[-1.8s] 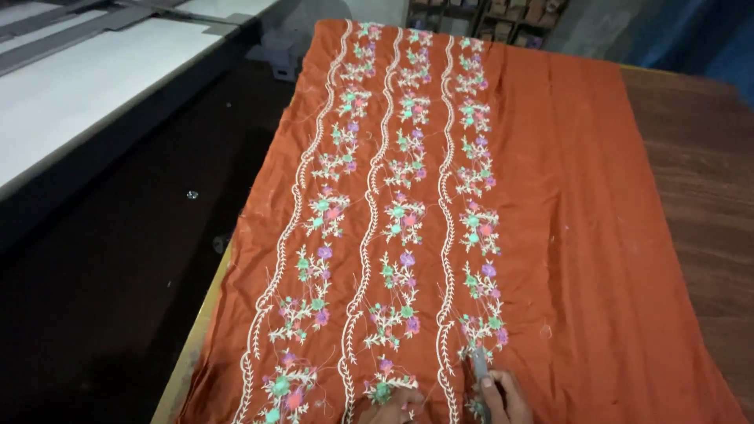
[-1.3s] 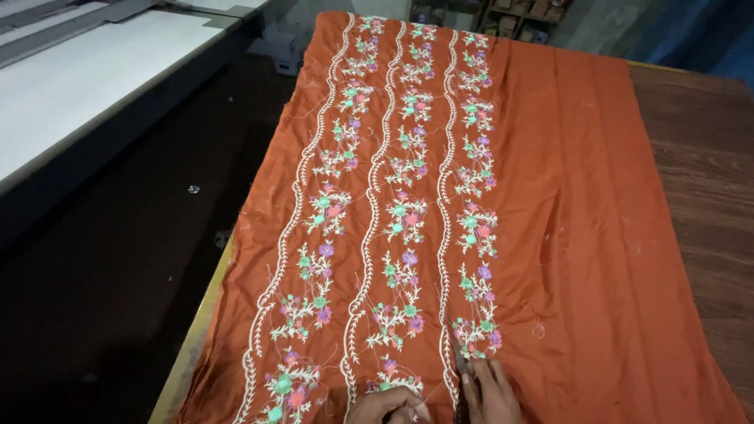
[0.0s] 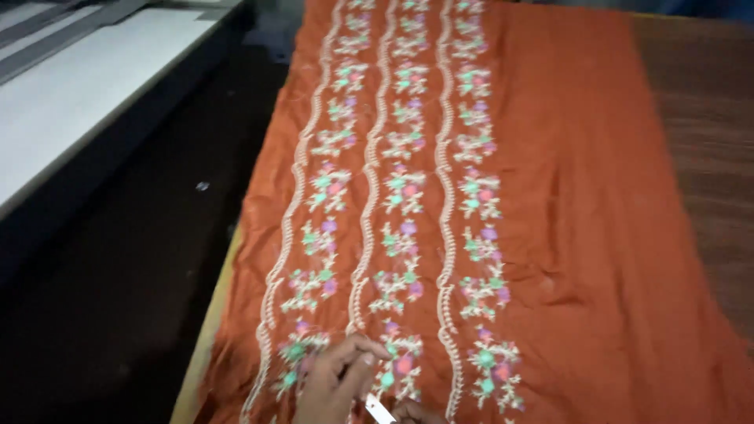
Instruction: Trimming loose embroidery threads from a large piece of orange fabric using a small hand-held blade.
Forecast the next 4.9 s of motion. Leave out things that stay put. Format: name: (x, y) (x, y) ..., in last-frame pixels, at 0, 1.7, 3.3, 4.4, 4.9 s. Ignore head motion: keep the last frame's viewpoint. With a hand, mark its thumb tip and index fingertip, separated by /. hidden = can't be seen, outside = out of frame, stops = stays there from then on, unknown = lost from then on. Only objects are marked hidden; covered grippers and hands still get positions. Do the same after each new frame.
orange embroidered fabric: (457, 194) (474, 197) (475, 198) (436, 194) (410, 205)
small metal blade: (379, 410) (463, 298) hidden (410, 346) outside
left hand: (372, 353)/(387, 359) (452, 331)/(452, 335) (372, 330)/(374, 332) outside outside
right hand: (455, 402)/(452, 416) (475, 305)/(474, 314) unknown

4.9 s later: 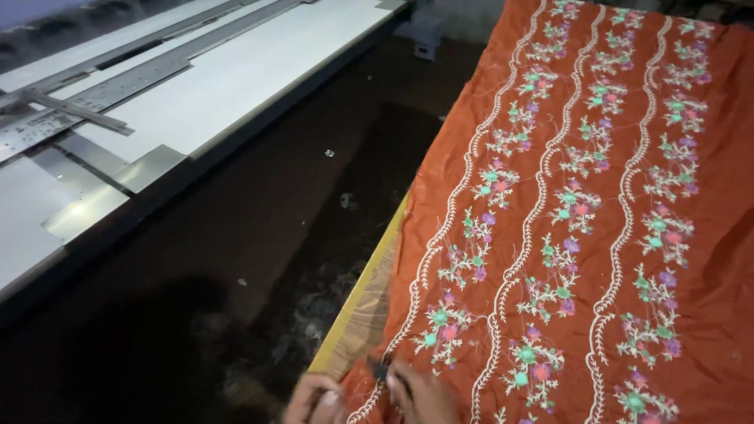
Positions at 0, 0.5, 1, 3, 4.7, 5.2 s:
orange embroidered fabric: (595, 218) (627, 227) (627, 227) (620, 214) (612, 204) (610, 205)
small metal blade: (382, 371) (540, 370) (544, 371) (504, 313) (442, 324) (480, 334)
left hand: (329, 390)/(331, 392) (381, 335)/(385, 335) (309, 282)/(315, 288) (423, 282)/(432, 286) (399, 303)/(403, 316) (269, 246)/(267, 244)
right hand: (392, 375)/(395, 387) (543, 379)/(532, 381) (549, 385)/(537, 386) (506, 318)/(493, 322) (450, 324)/(446, 332) (482, 346)/(475, 348)

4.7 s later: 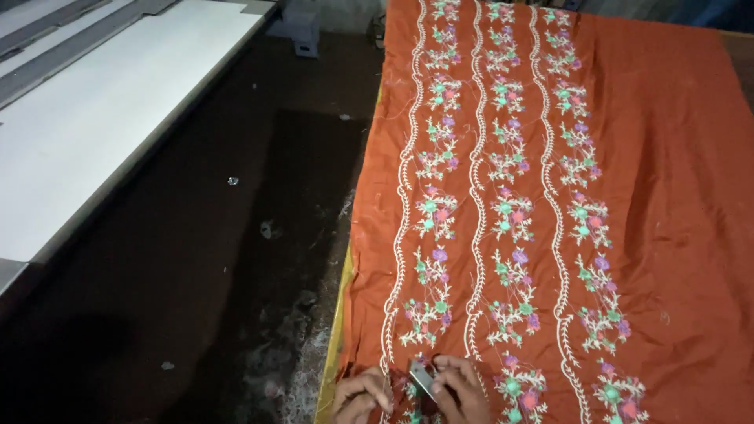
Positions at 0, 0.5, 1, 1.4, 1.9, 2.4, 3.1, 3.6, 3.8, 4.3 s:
orange embroidered fabric: (551, 214) (551, 217) (551, 217) (556, 218) (551, 216) (554, 218) (569, 225) stops
small metal blade: (424, 380) (463, 374) (482, 361) (440, 320) (429, 311) (410, 323) (485, 354) (545, 361) (543, 357) (537, 358)
left hand: (379, 391)/(388, 405) (192, 375)/(188, 372) (386, 320)/(396, 305) (394, 309)/(395, 311) (403, 309)/(399, 308) (394, 302)/(394, 307) (324, 312)/(330, 287) (476, 336)/(486, 334) (468, 336)/(493, 333) (491, 338)/(500, 336)
right hand: (434, 380)/(430, 385) (470, 389)/(462, 390) (488, 369)/(476, 377) (444, 330)/(435, 342) (432, 315)/(430, 332) (418, 327)/(415, 337) (488, 350)/(481, 374) (549, 368)/(548, 385) (547, 369)/(539, 382) (545, 370)/(537, 378)

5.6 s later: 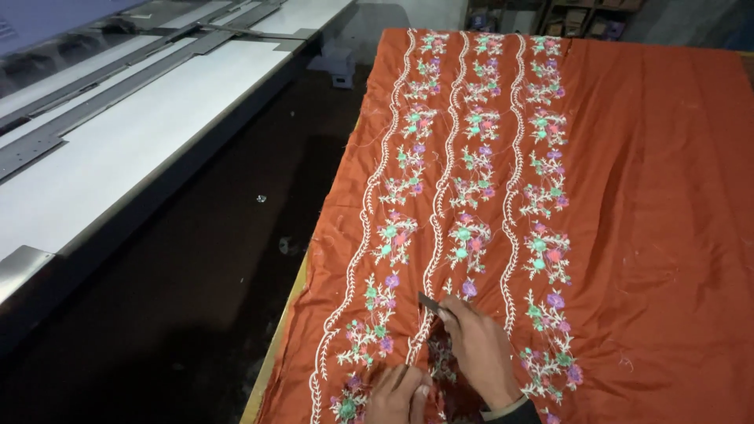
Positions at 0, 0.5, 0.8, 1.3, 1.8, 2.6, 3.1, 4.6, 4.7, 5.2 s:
orange embroidered fabric: (530, 236) (535, 234) (531, 233) (532, 227) (530, 221) (534, 240) (537, 253) stops
small metal blade: (432, 305) (440, 322) (408, 308) (415, 308) (420, 307) (455, 262) (443, 405) (571, 408) (576, 407) (459, 311)
right hand: (445, 319)/(440, 312) (451, 333)/(442, 330) (459, 318)/(418, 312) (449, 317)/(425, 310) (438, 327)/(420, 311) (465, 267)/(458, 267) (459, 412)/(455, 412) outside outside (470, 318)/(459, 299)

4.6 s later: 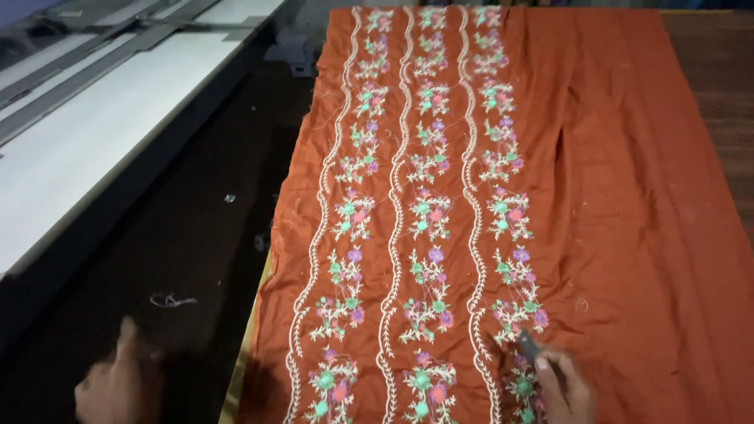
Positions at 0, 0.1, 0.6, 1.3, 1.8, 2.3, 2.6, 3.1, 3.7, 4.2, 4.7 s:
orange embroidered fabric: (489, 214) (489, 214) (493, 211) (486, 205) (481, 203) (488, 201) (484, 199) (479, 223) (458, 279) (449, 283) (444, 282)
small metal blade: (530, 349) (535, 347) (422, 274) (425, 294) (401, 305) (404, 297) (418, 293) (589, 333) outside outside (473, 420)
left hand: (154, 358)/(127, 317) (192, 353)/(202, 315) (402, 304)/(397, 305) (396, 304)/(392, 305) (387, 299)/(386, 300) (371, 289)/(374, 292) (297, 291)/(303, 290) (330, 323)/(322, 301) (254, 385)/(240, 352) (414, 406)/(435, 397) outside/(437, 420)
right hand: (541, 362)/(535, 364) (547, 362)/(542, 362) (431, 279)/(422, 264) (434, 299)/(432, 290) (407, 309)/(408, 317) (413, 303)/(413, 310) (416, 296)/(414, 305) (596, 347)/(593, 344) outside outside outside

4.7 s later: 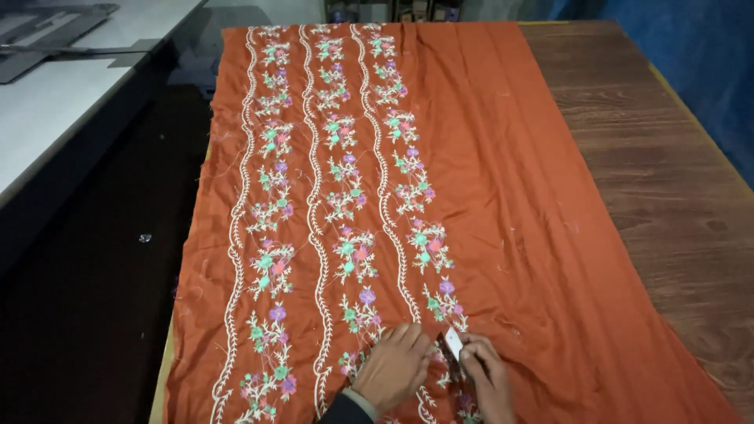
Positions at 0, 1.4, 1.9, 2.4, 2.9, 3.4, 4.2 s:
orange embroidered fabric: (410, 230) (408, 212) (405, 176) (401, 168) (401, 168) (401, 168) (401, 161)
small metal blade: (455, 345) (520, 276) (531, 290) (543, 305) (441, 256) (437, 256) (418, 259)
left hand: (430, 354)/(426, 351) (246, 362)/(234, 353) (254, 376)/(236, 349) (341, 345)/(342, 342) (367, 320)/(366, 316) (379, 305)/(375, 303) (373, 297)/(385, 303)
right hand: (464, 351)/(461, 362) (526, 285)/(522, 285) unknown

